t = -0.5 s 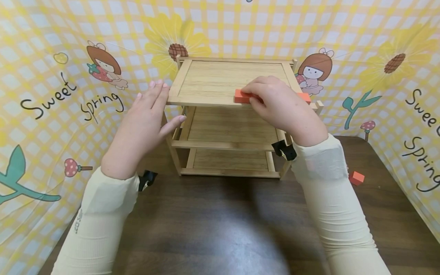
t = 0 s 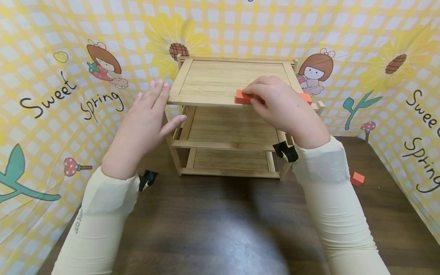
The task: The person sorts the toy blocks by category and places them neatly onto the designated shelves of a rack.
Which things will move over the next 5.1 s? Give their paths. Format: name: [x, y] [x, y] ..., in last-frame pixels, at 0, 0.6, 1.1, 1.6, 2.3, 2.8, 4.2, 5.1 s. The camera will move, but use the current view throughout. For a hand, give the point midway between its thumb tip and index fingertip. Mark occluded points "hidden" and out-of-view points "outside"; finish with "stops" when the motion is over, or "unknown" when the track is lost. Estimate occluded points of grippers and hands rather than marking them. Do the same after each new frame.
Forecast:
right hand: [241, 96] [241, 97] [248, 99] [265, 110] [293, 125] [301, 137] [329, 168] [327, 184]

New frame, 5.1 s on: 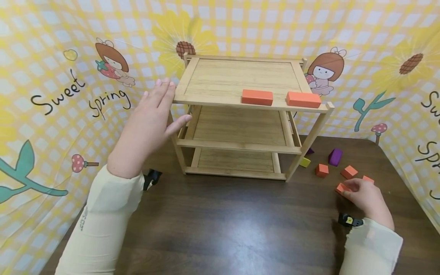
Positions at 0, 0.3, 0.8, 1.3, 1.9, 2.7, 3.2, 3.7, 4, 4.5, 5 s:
long orange rectangular block: [345, 190] [345, 190] [345, 190] [346, 190] [346, 190] [348, 186] [342, 181] [340, 177] [340, 174] [339, 171] [329, 167]
right hand: [334, 187] [334, 188] [335, 189] [334, 188] [333, 188] [335, 185] [326, 180] [324, 174] [323, 171] [322, 167] [313, 163]

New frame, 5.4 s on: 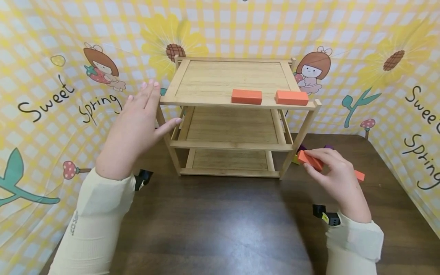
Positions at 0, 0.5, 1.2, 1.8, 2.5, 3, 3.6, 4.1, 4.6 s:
long orange rectangular block: [310, 160] [304, 157] [292, 150] [283, 141] [269, 130] [260, 119] [251, 103] [236, 93] [223, 87]
right hand: [297, 159] [291, 157] [278, 149] [269, 140] [255, 129] [248, 118] [239, 103] [223, 95] [209, 90]

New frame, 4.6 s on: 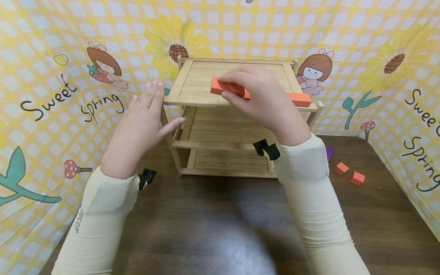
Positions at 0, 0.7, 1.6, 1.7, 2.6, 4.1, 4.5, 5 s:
long orange rectangular block: [228, 88] [203, 92] stops
right hand: [214, 90] [193, 95] [191, 97] [191, 97] [192, 97] [212, 107] [226, 116] [246, 128]

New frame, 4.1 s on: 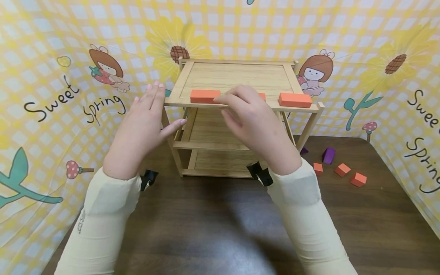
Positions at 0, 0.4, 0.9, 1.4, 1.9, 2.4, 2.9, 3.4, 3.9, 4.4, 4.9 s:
right hand: [212, 108] [227, 116] [247, 129] [266, 140] [285, 143] [300, 143] [304, 147] [306, 156] [307, 160] [307, 163] [308, 165]

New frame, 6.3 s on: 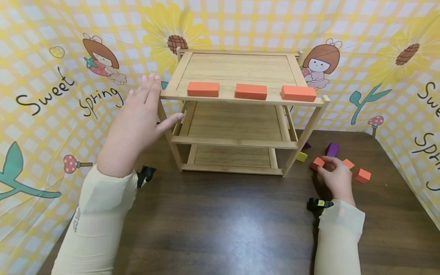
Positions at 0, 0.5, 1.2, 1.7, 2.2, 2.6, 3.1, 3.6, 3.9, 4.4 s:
small orange cube: [318, 163] [316, 160] [314, 156] [315, 153] [316, 150] [317, 148] [311, 147] [312, 146] [305, 145] [293, 143]
right hand: [311, 162] [310, 159] [308, 155] [308, 152] [310, 148] [310, 147] [307, 147] [307, 147] [300, 147] [289, 144]

